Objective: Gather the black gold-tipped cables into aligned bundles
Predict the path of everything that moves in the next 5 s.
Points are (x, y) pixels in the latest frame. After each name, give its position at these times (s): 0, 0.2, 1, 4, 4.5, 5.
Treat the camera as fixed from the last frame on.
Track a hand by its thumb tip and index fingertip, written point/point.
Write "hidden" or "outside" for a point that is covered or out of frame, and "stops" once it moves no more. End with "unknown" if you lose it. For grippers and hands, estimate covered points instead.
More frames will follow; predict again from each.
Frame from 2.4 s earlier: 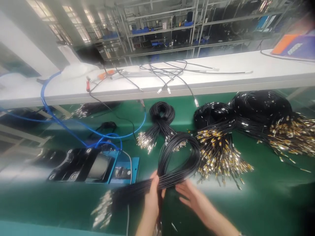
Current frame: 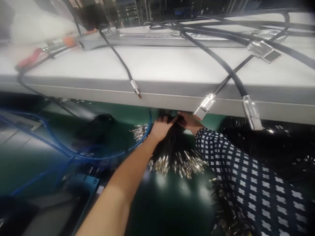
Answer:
looped black cable bundle with metal tips: (175, 141) (175, 140) (171, 139) (172, 145) (172, 148) (170, 143)
left hand: (167, 126)/(175, 117) (166, 125)/(168, 114) (166, 122)/(164, 122) (171, 133)/(172, 130) unknown

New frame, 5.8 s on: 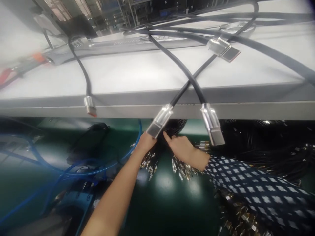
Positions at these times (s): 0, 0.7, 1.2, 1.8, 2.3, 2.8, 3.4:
left hand: (155, 138)/(156, 134) (168, 111)/(164, 107) (165, 110)/(162, 106) (181, 110)/(178, 106) unknown
right hand: (176, 144)/(165, 133) (184, 150)/(177, 136) (180, 151)/(176, 138) (177, 150)/(171, 136) (179, 151)/(172, 137) (177, 155)/(174, 137) (183, 153)/(174, 139)

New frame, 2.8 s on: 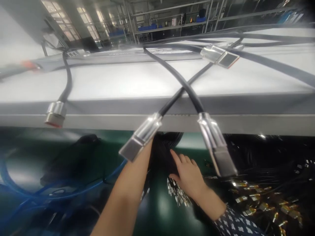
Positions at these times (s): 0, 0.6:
left hand: (163, 122)/(160, 116) (150, 144)/(147, 138)
right hand: (174, 172)/(170, 151) (180, 170)/(170, 153)

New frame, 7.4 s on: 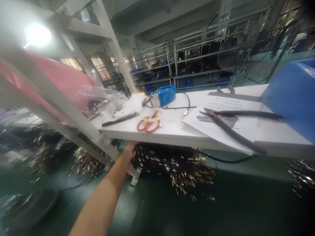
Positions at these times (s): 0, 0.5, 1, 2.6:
thick black gold-tipped cable bundle: hidden (165, 160) (164, 173) outside

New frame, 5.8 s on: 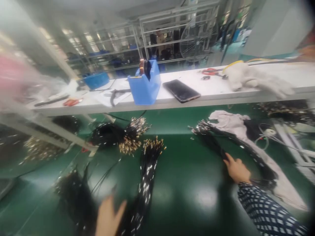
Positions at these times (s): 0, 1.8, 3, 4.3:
thick black gold-tipped cable bundle: (138, 206) (147, 228) (141, 216) outside
long black silver-tipped cable bundle: (231, 156) (215, 145) stops
left hand: (124, 201)/(114, 193) (104, 214)/(103, 219) (99, 210)/(103, 213) outside/(74, 213)
right hand: (223, 159)/(225, 153) (154, 203)/(157, 207) unknown

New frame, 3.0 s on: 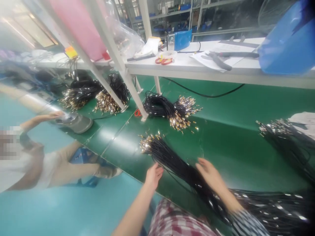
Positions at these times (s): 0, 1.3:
thick black gold-tipped cable bundle: (199, 182) (208, 189)
left hand: (158, 161)/(160, 165) (195, 184)/(186, 159)

